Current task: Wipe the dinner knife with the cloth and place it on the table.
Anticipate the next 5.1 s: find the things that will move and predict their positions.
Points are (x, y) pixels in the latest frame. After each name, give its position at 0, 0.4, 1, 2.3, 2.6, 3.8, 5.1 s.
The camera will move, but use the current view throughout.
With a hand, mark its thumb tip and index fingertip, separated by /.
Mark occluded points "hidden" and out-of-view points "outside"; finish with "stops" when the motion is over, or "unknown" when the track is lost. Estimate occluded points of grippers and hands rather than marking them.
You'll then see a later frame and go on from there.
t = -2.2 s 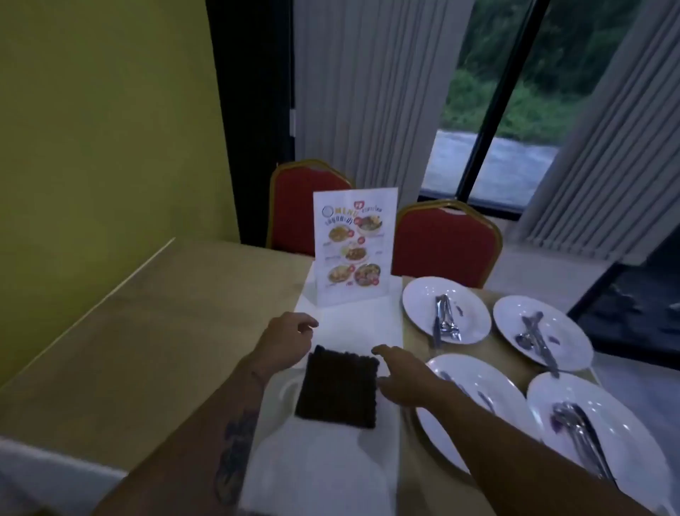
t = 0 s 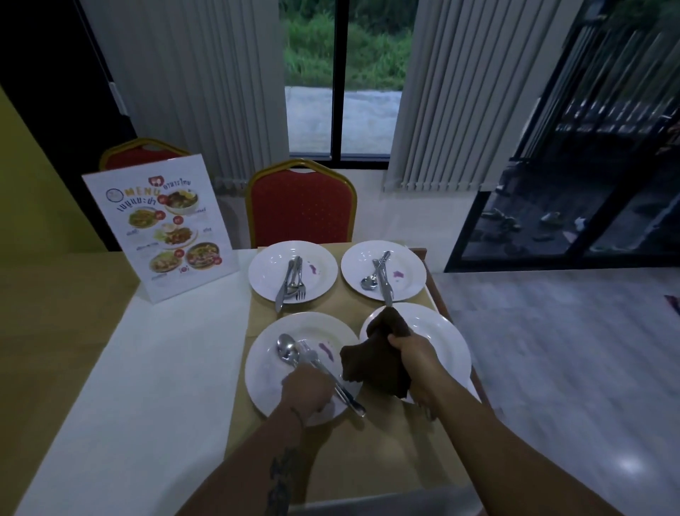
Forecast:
dark brown cloth: (377, 356) (378, 359) (375, 354) (281, 297) (231, 297) (125, 355) (106, 416)
silver dinner knife: (334, 385) (330, 373) (324, 354) (258, 332) (228, 325) (116, 298) outside
right hand: (393, 334)/(395, 346) (385, 340)/(393, 337) (377, 337)/(374, 329) (286, 277)/(296, 286) (237, 284)/(246, 285) (141, 336)/(133, 332) (120, 396)/(126, 392)

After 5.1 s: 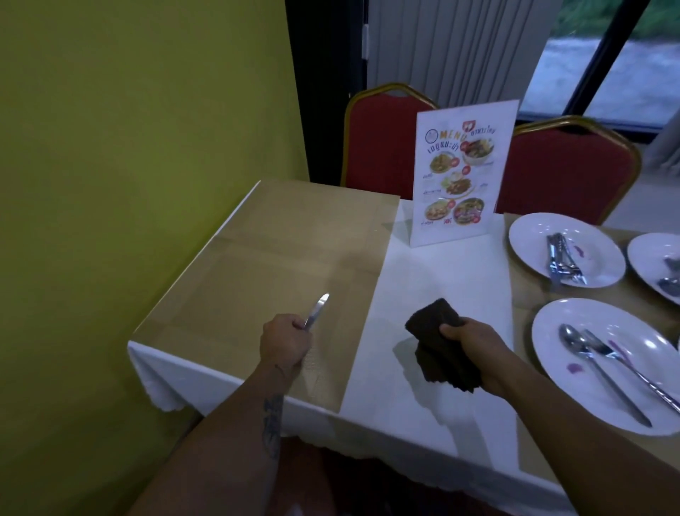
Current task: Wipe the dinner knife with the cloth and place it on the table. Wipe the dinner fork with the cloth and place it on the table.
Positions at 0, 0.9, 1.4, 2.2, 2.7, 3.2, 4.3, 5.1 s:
dark brown cloth: (441, 345) (467, 344) (658, 374) outside outside outside (483, 303) (425, 373)
silver dinner knife: (313, 316) (312, 305) (306, 328) stops
silver dinner fork: (629, 368) (629, 368) (642, 373) (661, 381) outside outside (486, 241) (321, 329)
left hand: (307, 336)/(311, 334) (323, 322)/(317, 314) (562, 329)/(563, 328) (660, 381)/(622, 354) outside outside (459, 248)/(472, 259) (323, 309)/(331, 314)
right hand: (443, 330)/(438, 327) (461, 351)/(459, 328) outside/(646, 363) outside outside outside (485, 289)/(503, 283) (424, 362)/(433, 354)

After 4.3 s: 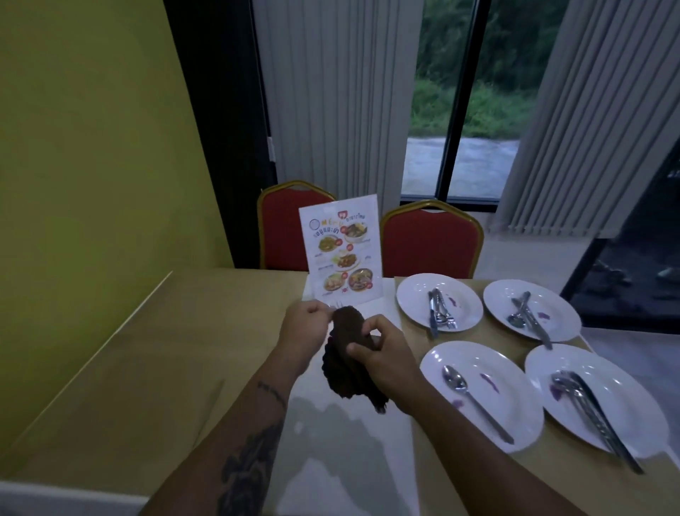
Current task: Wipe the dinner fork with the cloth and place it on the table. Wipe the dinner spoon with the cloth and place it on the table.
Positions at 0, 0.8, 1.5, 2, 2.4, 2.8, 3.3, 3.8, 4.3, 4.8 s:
dark brown cloth: (348, 360) (319, 438) (319, 449) (332, 443) (408, 414) (511, 402) (563, 407) (543, 395) (479, 338) (393, 356)
silver dinner fork: (336, 309) (218, 415) (212, 445) (212, 446) (222, 432) stops
silver dinner spoon: (476, 402) (476, 402) (476, 402) (476, 402) (476, 402) (476, 402) (471, 396) (504, 376) (454, 388) (401, 404)
left hand: (328, 315)/(334, 323) (224, 393)/(232, 397) (220, 414)/(208, 422) (221, 429)/(215, 425) (305, 377)/(306, 381) (460, 390)/(457, 395) (509, 406)/(487, 400) (507, 392)/(508, 390) (460, 385)/(457, 385) (367, 324)/(374, 325)
right hand: (350, 348)/(361, 340) (318, 427)/(324, 418) (317, 435)/(321, 427) (327, 432)/(333, 423) (417, 397)/(424, 400) (521, 388)/(526, 392) (569, 387)/(567, 389) (548, 382)/(546, 381) (491, 334)/(500, 334) (405, 348)/(410, 347)

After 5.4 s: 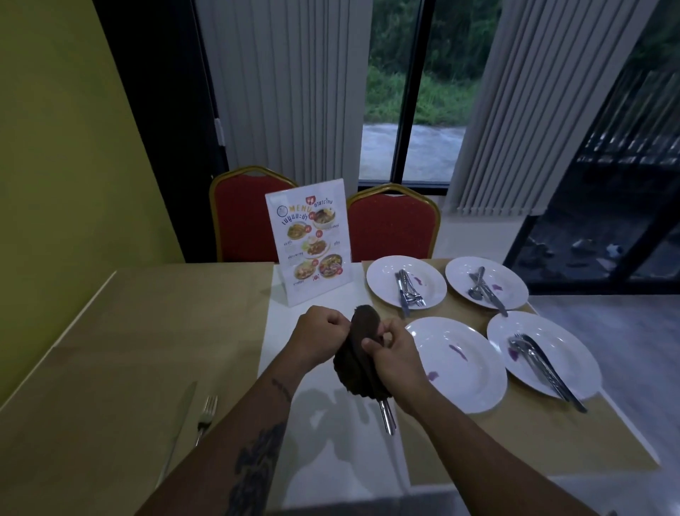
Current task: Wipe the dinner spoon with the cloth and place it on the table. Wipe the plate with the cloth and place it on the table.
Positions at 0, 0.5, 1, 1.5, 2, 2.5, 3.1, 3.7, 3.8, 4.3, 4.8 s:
dark brown cloth: (359, 354) (323, 426) (320, 432) (338, 438) (355, 407) (414, 378) (471, 369) (432, 358) (430, 356) (376, 356) (341, 355)
silver dinner spoon: (380, 399) (263, 374) (219, 448) (227, 442) (229, 440) (231, 436) stops
white dinner plate: (452, 364) (452, 364) (452, 364) (452, 364) (452, 364) (452, 364) (450, 364) (445, 343) (436, 345) (379, 340) (359, 338)
left hand: (342, 324)/(349, 339) (236, 342)/(244, 353) (204, 410)/(204, 426) (227, 404)/(223, 412) (231, 403)/(224, 406) (293, 366)/(289, 363) (426, 372)/(399, 369) (416, 367)/(407, 343) (402, 370)/(394, 344) (338, 368)/(340, 325) (312, 366)/(322, 321)
right hand: (367, 341)/(374, 339) (328, 413)/(331, 403) (325, 416)/(325, 411) (345, 426)/(345, 418) (362, 394)/(365, 390) (416, 366)/(421, 360) (479, 368)/(475, 352) (449, 378)/(430, 357) (449, 378)/(431, 353) (396, 391)/(369, 367) (357, 385)/(326, 363)

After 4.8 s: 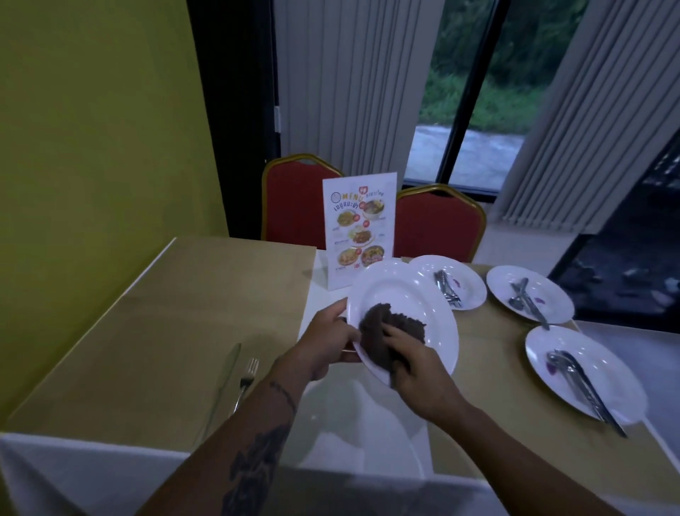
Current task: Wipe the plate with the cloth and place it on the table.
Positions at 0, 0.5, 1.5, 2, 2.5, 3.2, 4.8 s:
dark brown cloth: (385, 335) (420, 278) (432, 256) (401, 254) (421, 239) (305, 232) (281, 373)
white dinner plate: (403, 322) (428, 346) (428, 314) (417, 295) (353, 241) (268, 267) (148, 380)
left hand: (357, 340)/(371, 301) (381, 342)/(404, 307) (396, 245)/(414, 242) (371, 237)/(393, 241) (317, 219)/(318, 206) (239, 330)/(234, 300) (142, 438)/(140, 433)
right hand: (397, 365)/(369, 341) (432, 304)/(432, 262) (435, 288)/(429, 251) (404, 285)/(391, 249) (417, 260)/(418, 244) (307, 271)/(318, 224) (295, 363)/(281, 366)

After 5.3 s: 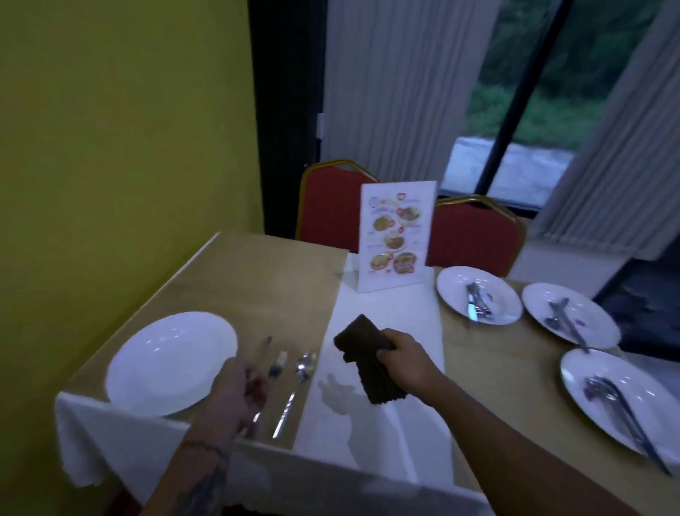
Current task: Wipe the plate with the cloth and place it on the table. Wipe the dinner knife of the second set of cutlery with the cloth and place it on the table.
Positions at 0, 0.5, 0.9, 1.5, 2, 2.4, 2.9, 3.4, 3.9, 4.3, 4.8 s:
dark brown cloth: (370, 359) (566, 377) outside outside outside outside (674, 356) (550, 319) (420, 297) (382, 245) (341, 300)
silver dinner knife: (635, 422) (635, 422) (635, 422) (635, 422) (645, 414) outside (637, 349) (549, 367) (387, 245) (337, 264) (283, 279)
left hand: (257, 371)/(255, 370) (478, 351)/(481, 354) (643, 420)/(649, 426) (675, 437)/(663, 434) (677, 444)/(649, 423) (674, 408)/(673, 416) (629, 367)/(637, 388) (526, 282)/(532, 283) (377, 230)/(380, 230) (306, 294)/(314, 291) (284, 298)/(287, 299)
right hand: (386, 358)/(373, 357) (583, 385)/(567, 371) outside outside outside outside outside/(669, 348) (557, 310)/(558, 298) (414, 290)/(416, 279) (380, 240)/(387, 239) (341, 299)/(344, 293)

